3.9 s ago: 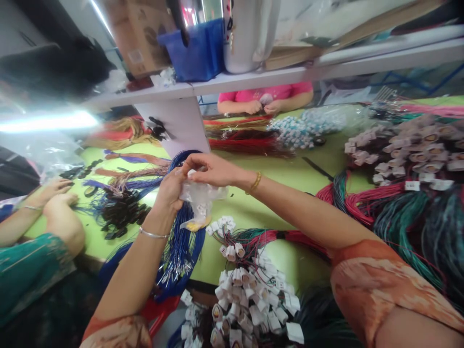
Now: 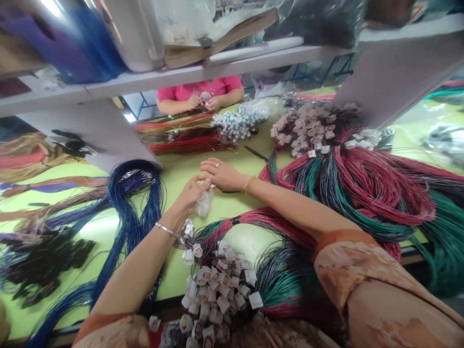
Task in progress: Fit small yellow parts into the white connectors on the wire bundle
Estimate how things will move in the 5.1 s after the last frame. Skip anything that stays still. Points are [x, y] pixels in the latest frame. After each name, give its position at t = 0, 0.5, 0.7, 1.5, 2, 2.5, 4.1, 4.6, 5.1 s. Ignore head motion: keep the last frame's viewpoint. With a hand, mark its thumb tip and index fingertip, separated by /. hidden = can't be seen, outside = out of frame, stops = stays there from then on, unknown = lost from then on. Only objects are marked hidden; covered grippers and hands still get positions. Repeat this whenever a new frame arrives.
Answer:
clear plastic bag of small yellow parts: [204, 201] [201, 178] [206, 175] [206, 181] [234, 209] [238, 209] [251, 215] [241, 191] [247, 207]
roll of black tape: hidden [241, 186] [220, 186] [212, 186] hidden hidden hidden [220, 210] hidden
left hand: [214, 182]/[207, 182] [203, 177]/[197, 178] [207, 176]/[203, 177] [204, 178]/[200, 182] [222, 202]/[221, 201] [226, 213]/[219, 214] [224, 213]/[221, 214] [207, 192]/[205, 192] [216, 201]/[213, 202]
right hand: [209, 180]/[201, 177] [248, 192]/[248, 190] [226, 190]/[227, 189] [215, 192]/[219, 194] [222, 169]/[210, 178] [209, 201]/[217, 201] unknown

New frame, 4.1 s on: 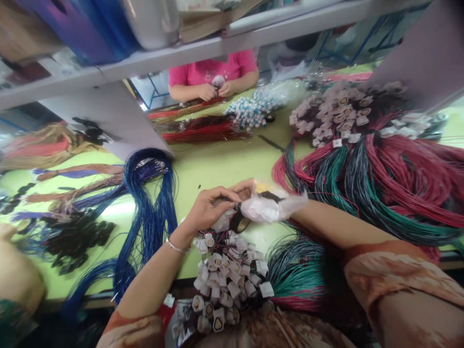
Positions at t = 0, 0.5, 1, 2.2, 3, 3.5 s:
clear plastic bag of small yellow parts: [267, 205] [256, 180] [261, 197] [230, 177] [217, 176] [214, 173]
left hand: [237, 202]/[234, 203] [221, 180]/[218, 180] [230, 190]/[226, 190] [218, 183]/[216, 180] [219, 182]/[212, 184] unknown

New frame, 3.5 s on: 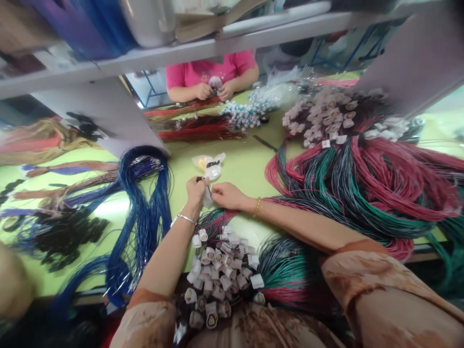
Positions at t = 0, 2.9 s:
right hand: [212, 203]/[215, 207] [242, 220]/[229, 210]

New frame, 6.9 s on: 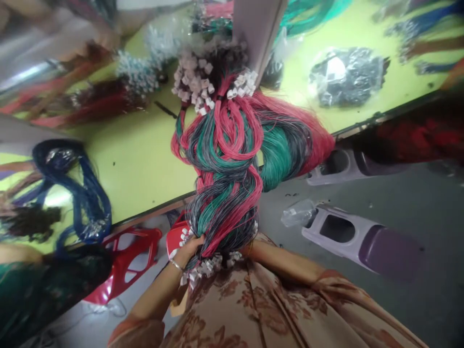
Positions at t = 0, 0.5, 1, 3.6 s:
red, green and black wire bundle with white connectors: [221, 222] [191, 208] [150, 189] [121, 192]
coiled red and green wire bundle with white connectors: [228, 126] [228, 126] [228, 126] [209, 124]

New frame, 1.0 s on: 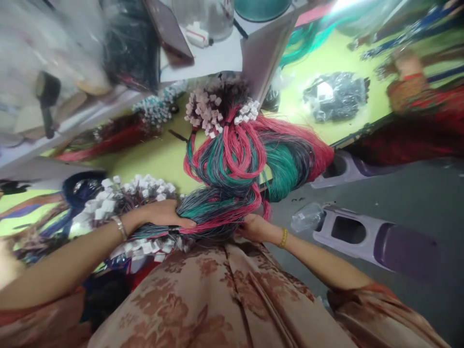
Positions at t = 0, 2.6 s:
red, green and black wire bundle with white connectors: [185, 215] [157, 219]
coiled red and green wire bundle with white connectors: [236, 145] [225, 149]
left hand: [190, 225]/[182, 219] [189, 246]/[188, 260]
right hand: [233, 229]/[228, 228] [195, 124]/[203, 133]

